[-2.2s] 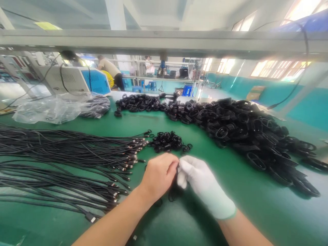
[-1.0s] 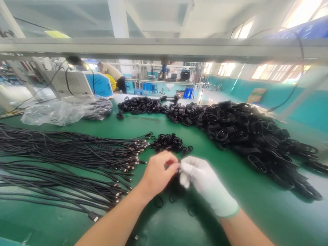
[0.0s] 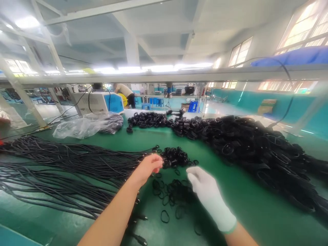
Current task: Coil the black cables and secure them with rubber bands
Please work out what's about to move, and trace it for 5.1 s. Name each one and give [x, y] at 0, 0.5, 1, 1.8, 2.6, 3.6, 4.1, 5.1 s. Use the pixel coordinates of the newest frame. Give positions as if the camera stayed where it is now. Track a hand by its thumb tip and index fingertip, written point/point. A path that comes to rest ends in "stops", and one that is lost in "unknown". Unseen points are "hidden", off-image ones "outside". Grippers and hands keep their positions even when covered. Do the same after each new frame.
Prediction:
black rubber band: [163, 163] [173, 172] hidden hidden hidden hidden hidden hidden
black rubber band: hidden hidden hidden hidden hidden hidden [177, 180] [185, 173]
left hand: [163, 162]/[162, 163] [173, 172]/[172, 174] [165, 160]/[166, 159] [171, 177]/[174, 181] [160, 166]/[160, 168] [169, 173]/[168, 177] [173, 177]/[174, 182] [167, 171]/[169, 171]
right hand: [190, 174]/[187, 173] [172, 170]/[174, 170] [182, 167]/[180, 169] [179, 175]/[174, 177] [178, 180]/[179, 176] [182, 185]/[186, 196] [178, 179]/[179, 182] [185, 174]/[186, 178]

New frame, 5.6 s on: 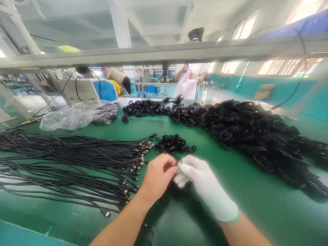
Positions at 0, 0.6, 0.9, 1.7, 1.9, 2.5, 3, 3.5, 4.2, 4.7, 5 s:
black rubber band: hidden hidden hidden hidden hidden hidden [175, 166] [165, 165] [176, 166] [175, 166] [177, 168]
left hand: [176, 166]/[175, 164] [163, 154]/[162, 153] [160, 156]/[162, 158] [171, 162]/[172, 166] [168, 163]/[171, 169] [160, 147]/[162, 148] [173, 167]/[175, 167] [164, 161]/[166, 161] [170, 166]/[176, 167] [172, 164]/[174, 169] [173, 165]/[176, 171]
right hand: [181, 163]/[181, 167] [188, 164]/[191, 171] [188, 161]/[189, 167] [180, 164]/[179, 168] [179, 164]/[181, 169] [187, 159]/[184, 158] [179, 162]/[179, 171] [182, 159]/[182, 164] [174, 167]/[178, 168] [178, 170]/[176, 171] [178, 165]/[177, 171]

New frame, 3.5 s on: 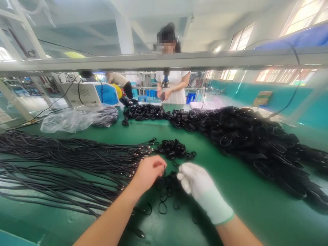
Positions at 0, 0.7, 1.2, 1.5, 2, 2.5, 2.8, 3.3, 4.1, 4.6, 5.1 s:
black rubber band: [165, 172] [175, 172] [174, 173] [176, 175] [175, 175] hidden hidden hidden hidden hidden hidden
black rubber band: hidden hidden hidden hidden hidden hidden hidden [176, 166] [184, 168] hidden hidden
left hand: [163, 167]/[165, 167] [170, 172]/[175, 173] [171, 170]/[173, 175] [172, 172]/[175, 177] [169, 171]/[173, 177] [164, 163]/[163, 167] [168, 152]/[170, 153] [174, 164]/[174, 166] [162, 156]/[165, 156] [174, 161]/[175, 162] [179, 165]/[179, 169]
right hand: [181, 166]/[181, 171] [173, 174]/[177, 174] [177, 177]/[175, 178] [177, 171]/[176, 178] [177, 171]/[176, 177] [186, 171]/[189, 180] [186, 168]/[190, 178] [178, 166]/[178, 169] [189, 162]/[188, 165] [191, 169]/[187, 164] [182, 166]/[181, 169]

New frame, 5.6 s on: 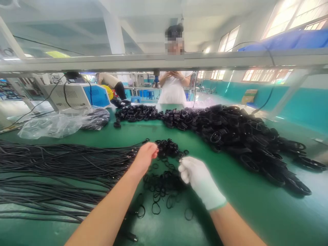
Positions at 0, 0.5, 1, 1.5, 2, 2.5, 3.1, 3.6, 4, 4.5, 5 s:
black rubber band: [181, 160] [176, 166] hidden hidden hidden hidden hidden hidden hidden hidden hidden
left hand: [159, 148]/[160, 152] [172, 164]/[176, 166] [165, 158]/[164, 162] [173, 167]/[176, 164] [168, 168]/[171, 169] [164, 159]/[165, 160] [162, 162]/[162, 163] [158, 162]/[162, 163] [160, 155]/[162, 155] [161, 156]/[163, 158] [165, 154]/[167, 154]
right hand: [181, 161]/[181, 163] [178, 163]/[178, 168] [182, 176]/[182, 176] [177, 171]/[176, 174] [184, 170]/[187, 176] [186, 162]/[188, 171] [179, 166]/[175, 166] [185, 169]/[181, 161] [183, 166]/[180, 160] [182, 158]/[178, 153] [181, 154]/[178, 151]

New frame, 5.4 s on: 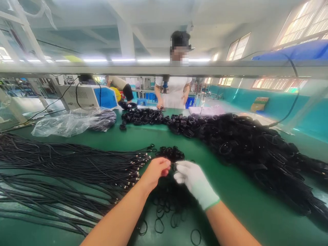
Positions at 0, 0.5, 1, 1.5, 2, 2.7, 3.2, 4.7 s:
black rubber band: [173, 167] [175, 166] [180, 171] [183, 170] [177, 171] [180, 177] [178, 175] [182, 173]
left hand: [171, 162]/[170, 165] [173, 162]/[171, 165] [169, 167]/[172, 168] [164, 161]/[163, 163] [173, 170]/[174, 171] [169, 171]/[169, 171] [177, 177]/[176, 179] [167, 167]/[168, 168]
right hand: [177, 165]/[177, 165] [178, 164]/[183, 165] [181, 171]/[187, 171] [185, 170]/[185, 167] [182, 172]/[180, 170] [181, 173]/[180, 173] [177, 175]/[178, 175] [183, 170]/[182, 175]

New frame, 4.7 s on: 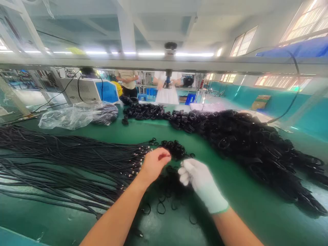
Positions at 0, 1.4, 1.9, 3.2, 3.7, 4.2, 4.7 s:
black cable: hidden hidden hidden hidden [33, 218] [32, 222] [128, 165]
left hand: [168, 158]/[169, 159] [161, 171]/[162, 173] [157, 177]/[159, 180] [143, 207]/[148, 205] [63, 223]/[67, 215] [42, 211]/[57, 207] [129, 164]/[132, 157]
right hand: [184, 161]/[182, 165] [196, 180]/[195, 184] [194, 181]/[195, 187] [190, 183]/[188, 177] [126, 244]/[115, 226] [138, 192]/[135, 186] [148, 219]/[138, 239]

